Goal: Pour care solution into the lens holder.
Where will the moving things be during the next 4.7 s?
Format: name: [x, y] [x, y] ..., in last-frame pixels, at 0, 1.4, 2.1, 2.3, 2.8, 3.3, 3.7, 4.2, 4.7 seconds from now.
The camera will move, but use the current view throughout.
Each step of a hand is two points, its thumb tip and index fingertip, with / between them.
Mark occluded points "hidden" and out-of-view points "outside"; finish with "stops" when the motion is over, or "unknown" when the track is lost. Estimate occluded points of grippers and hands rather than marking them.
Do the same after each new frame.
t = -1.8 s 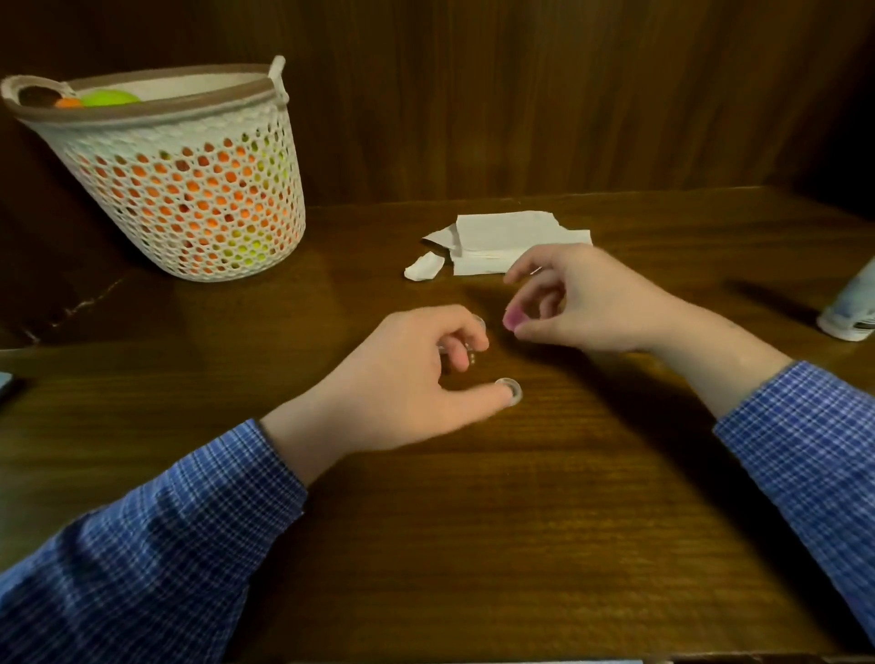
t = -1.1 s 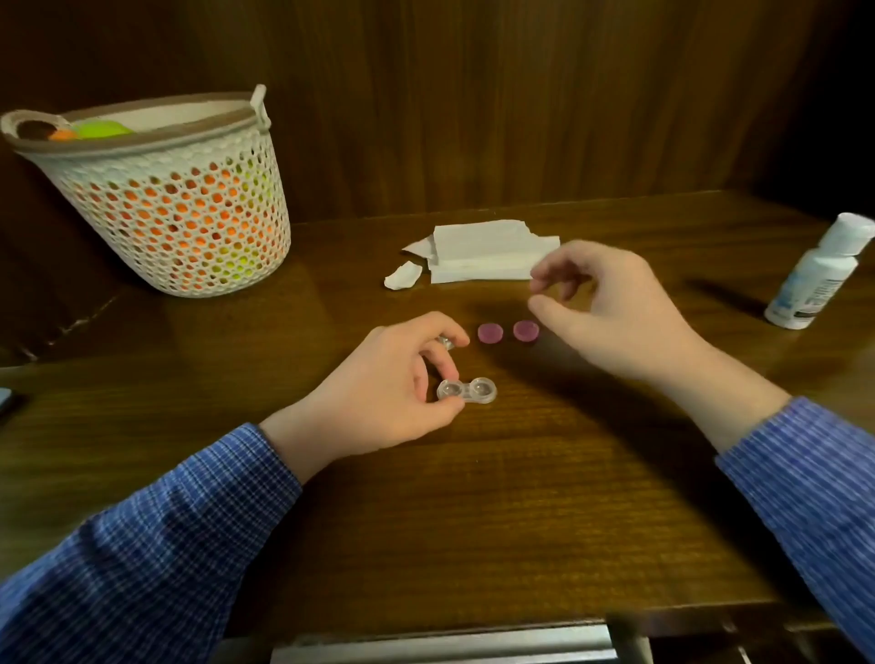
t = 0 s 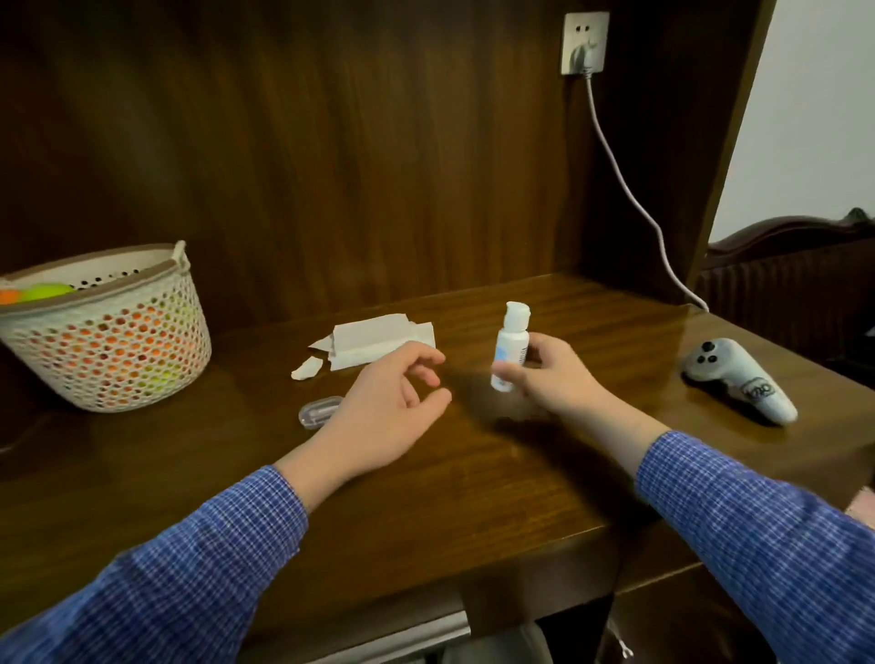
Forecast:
white care solution bottle: [511, 349] [353, 442] [385, 382] [388, 365] [417, 363] [390, 389] [376, 394] stops
left hand: [444, 387]/[445, 357] [315, 379]/[343, 404] [325, 377]/[349, 385] [320, 377]/[341, 390] [351, 469]/[341, 403] [346, 465]/[345, 404] stops
right hand: [487, 364]/[500, 346] [324, 484]/[324, 467] [382, 373]/[368, 374] [393, 359]/[387, 360] [410, 339]/[399, 360] [371, 361]/[374, 384] [351, 376]/[358, 379] [353, 379]/[357, 386] [352, 379]/[358, 390]

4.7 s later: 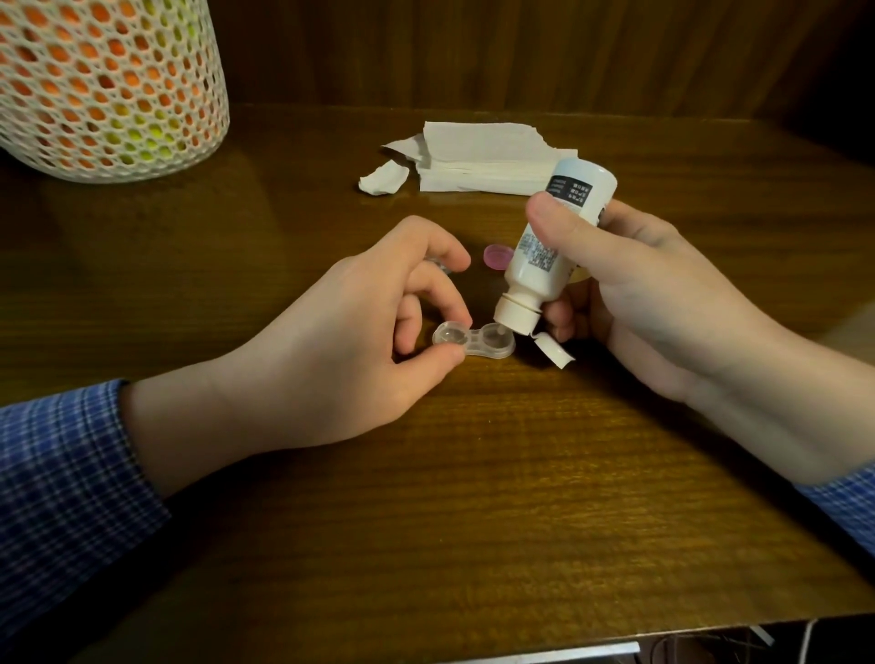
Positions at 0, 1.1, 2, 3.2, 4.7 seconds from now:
white care solution bottle: [556, 242] [557, 240] [561, 240] [562, 242] [587, 233]
left hand: [470, 350]/[475, 256] [470, 348]/[475, 261] [472, 338]/[472, 259] [469, 343]/[473, 263] [453, 380]/[477, 274]
right hand: [523, 196]/[518, 225] [527, 193]/[522, 218] [536, 188]/[529, 217] [534, 192]/[526, 220] [569, 176]/[564, 210]

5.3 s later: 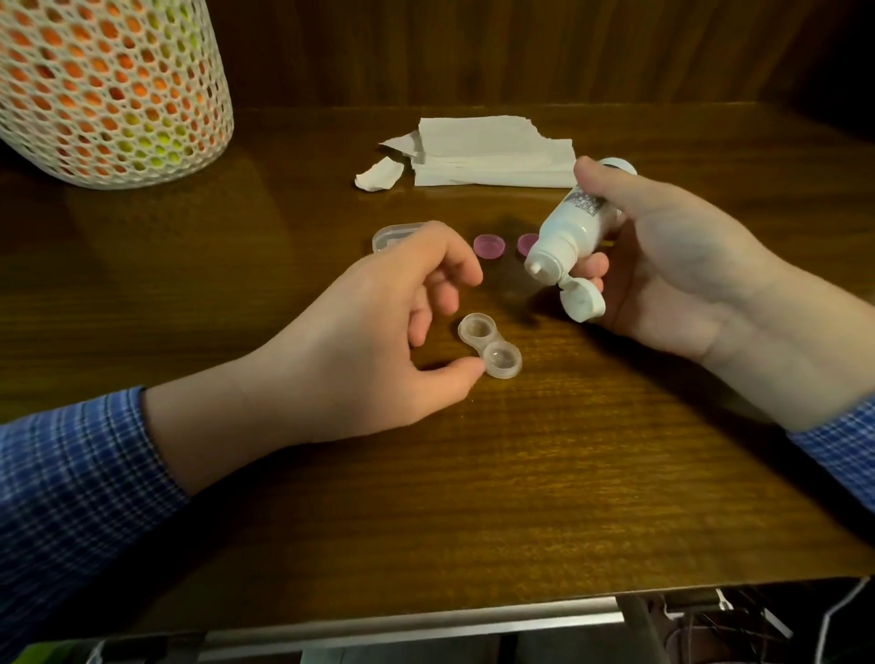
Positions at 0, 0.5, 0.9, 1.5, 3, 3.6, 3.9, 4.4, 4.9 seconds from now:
clear double-well lens holder: [489, 345] [503, 337] [495, 333] [493, 333] [491, 333] stops
white care solution bottle: [577, 220] [578, 224] [557, 236] [556, 237] [556, 237] [558, 235] stops
left hand: [486, 371]/[491, 281] [511, 351]/[512, 258] [500, 341]/[498, 266] [501, 341]/[492, 273] [501, 338]/[492, 273] [500, 337]/[491, 269] [498, 335]/[487, 263] [498, 334]/[484, 257] [495, 329]/[481, 255]
right hand: [559, 166]/[558, 201] [557, 171]/[555, 208] [525, 191]/[523, 224] [520, 192]/[517, 215] [523, 193]/[513, 211] [524, 190]/[519, 219] [528, 186]/[525, 216] stops

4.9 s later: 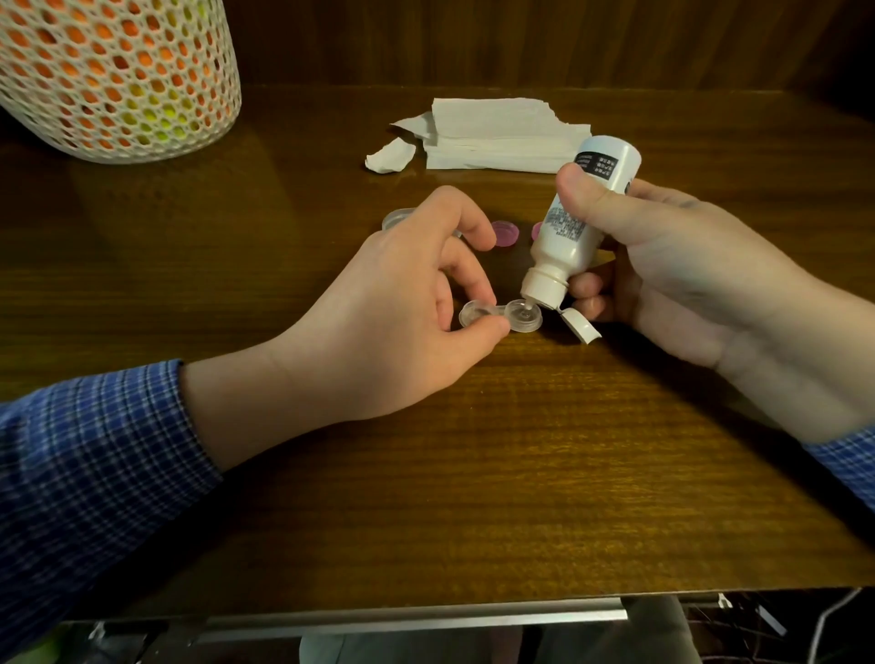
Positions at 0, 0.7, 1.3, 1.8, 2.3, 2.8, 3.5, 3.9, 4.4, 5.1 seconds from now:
white care solution bottle: [581, 218] [582, 218] [580, 219] [577, 172] [525, 193] [544, 178] [561, 169] [549, 168] [539, 196] [560, 182]
left hand: [507, 319]/[495, 242] [505, 320]/[497, 243] [505, 323]/[496, 246] [500, 346]/[489, 231] [494, 334]/[483, 229] [490, 333]/[483, 228] [553, 191]/[453, 76] [453, 110]/[456, 86] [513, 202]/[493, 69] [531, 160]/[561, 22]
right hand: [549, 170]/[545, 199] [552, 166]/[547, 208] [549, 166]/[542, 206] [553, 117]/[534, 156] [480, 152]/[481, 151] [514, 121]/[512, 166] [581, 117]/[516, 160] [578, 118]/[526, 144] [536, 151]/[501, 192] [560, 145]/[526, 174]

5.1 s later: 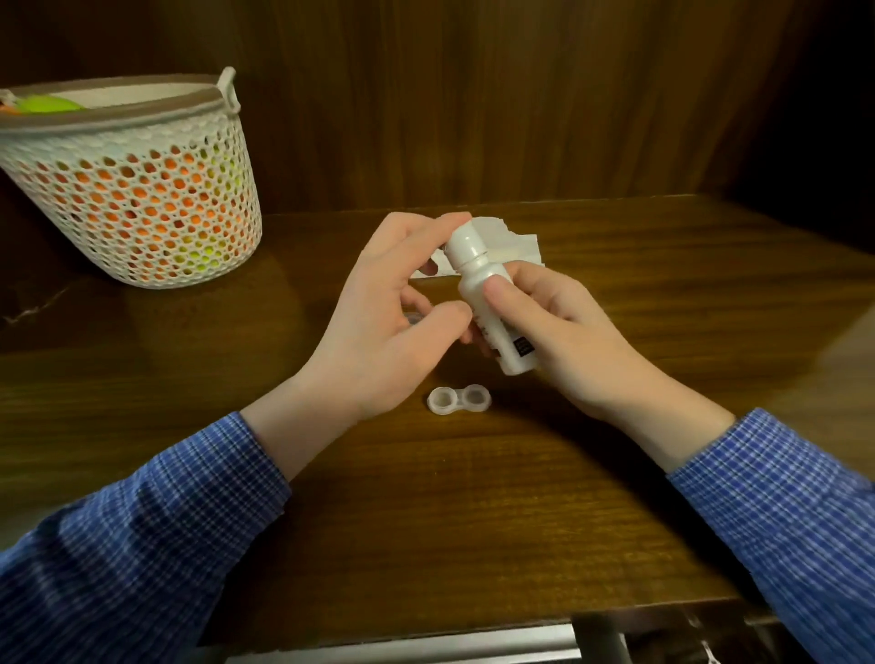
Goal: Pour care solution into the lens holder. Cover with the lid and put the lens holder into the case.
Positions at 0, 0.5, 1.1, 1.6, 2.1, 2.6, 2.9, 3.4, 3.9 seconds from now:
white care solution bottle: [492, 300] [701, 266] [756, 265] [748, 290] stops
pink round lid: [483, 332] [483, 332] [483, 332] [483, 332] [483, 332] [497, 332] [471, 343] [451, 379] [454, 388]
left hand: [460, 297]/[473, 214] [691, 280]/[750, 206] [755, 262]/[777, 180] [383, 245]/[398, 235] [447, 421]/[449, 354] [464, 417]/[467, 347] [459, 413]/[464, 362] [454, 409]/[461, 391] [454, 406]/[460, 394]
right hand: [482, 284]/[465, 298] [674, 271]/[716, 244] [727, 279]/[798, 252] [635, 275]/[648, 247] [486, 335]/[487, 306] [495, 343]/[485, 334] [481, 355]/[473, 339] [479, 401]/[477, 390] [474, 411]/[472, 400]

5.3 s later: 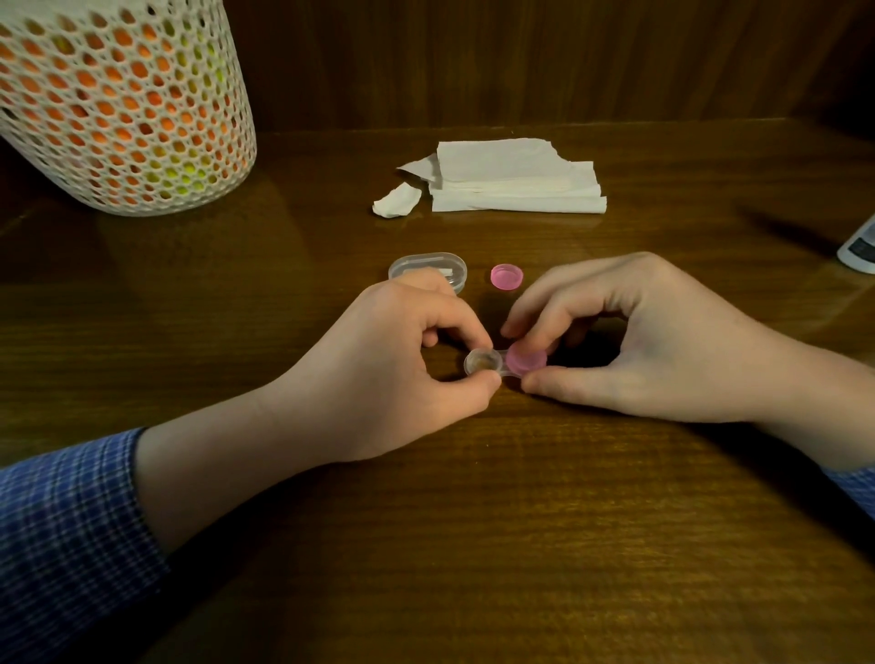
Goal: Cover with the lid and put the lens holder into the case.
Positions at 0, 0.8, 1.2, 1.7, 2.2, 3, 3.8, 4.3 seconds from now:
pink round lid: [525, 359] [522, 360] [519, 360] [520, 360] [523, 363] [513, 361] [477, 349] [468, 356]
left hand: [501, 377]/[511, 357] [503, 378]/[509, 359] [499, 378]/[509, 359] [502, 381]/[512, 361] [502, 383]/[512, 360] [497, 380]/[504, 358] [473, 372]/[464, 336] [483, 379]/[498, 338]
right hand: [525, 384]/[512, 368] [519, 382]/[521, 375] [519, 386]/[521, 380] [517, 384]/[527, 384] [525, 387]/[521, 383] [512, 379]/[512, 381] [533, 332]/[483, 301] [493, 288]/[486, 233]

